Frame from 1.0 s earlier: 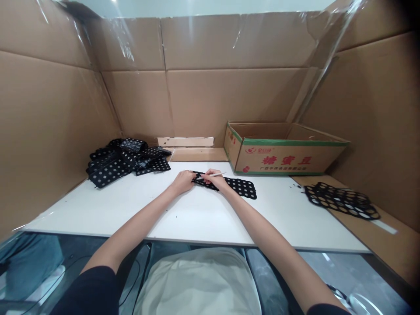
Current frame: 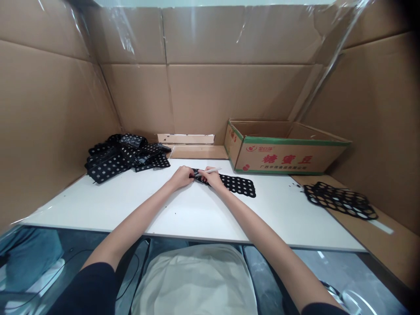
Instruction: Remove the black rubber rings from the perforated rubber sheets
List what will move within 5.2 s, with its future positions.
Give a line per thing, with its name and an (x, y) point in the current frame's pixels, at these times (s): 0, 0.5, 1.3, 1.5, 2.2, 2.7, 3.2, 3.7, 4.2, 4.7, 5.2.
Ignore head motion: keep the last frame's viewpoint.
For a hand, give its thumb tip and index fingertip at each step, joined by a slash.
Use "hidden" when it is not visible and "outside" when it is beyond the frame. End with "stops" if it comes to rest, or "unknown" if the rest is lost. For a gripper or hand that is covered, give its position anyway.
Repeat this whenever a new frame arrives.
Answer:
right hand: (198, 170)/(205, 176) (206, 164)/(210, 170) (204, 174)/(207, 176) (202, 174)/(207, 177) (200, 172)/(206, 176) (204, 167)/(205, 173) (204, 173)/(205, 175) (204, 174)/(205, 176) (204, 172)/(206, 175) (204, 173)/(206, 175) (200, 175)/(204, 177)

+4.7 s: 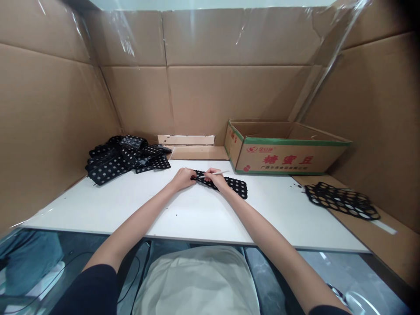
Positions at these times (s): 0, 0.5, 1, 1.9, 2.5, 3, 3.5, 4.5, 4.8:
black perforated rubber sheet: (214, 181) (214, 181) (214, 181) (210, 181) (209, 181) (209, 181) (209, 181) (205, 180) (204, 180)

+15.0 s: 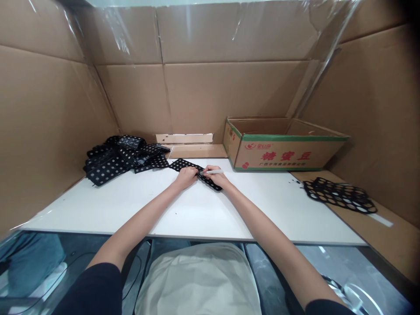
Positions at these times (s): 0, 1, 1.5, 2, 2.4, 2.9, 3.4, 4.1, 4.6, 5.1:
white pen-shaped pick tool: (213, 171) (222, 170) (221, 170) (219, 171) (216, 174) (216, 175) (217, 175) (228, 169) stops
left hand: (195, 176)/(197, 176) (198, 179)/(200, 179) (198, 179)/(201, 178) (198, 177)/(201, 178) (198, 176)/(201, 177) (198, 176)/(201, 177) (198, 176)/(201, 177) (199, 179)/(203, 178) (203, 181)/(207, 180) (204, 180)/(207, 180)
right hand: (204, 175)/(205, 175) (210, 172)/(213, 176) (209, 172)/(213, 175) (207, 173)/(212, 176) (206, 175)/(210, 177) (207, 177)/(209, 178) (208, 177)/(208, 178) (215, 174)/(219, 176) stops

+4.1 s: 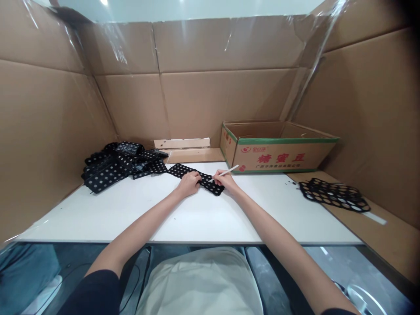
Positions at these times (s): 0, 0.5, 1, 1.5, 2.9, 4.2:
left hand: (198, 183)/(202, 182) (201, 185)/(205, 184) (202, 184)/(205, 184) (202, 182)/(205, 182) (203, 185)/(206, 183) (208, 185)/(208, 186)

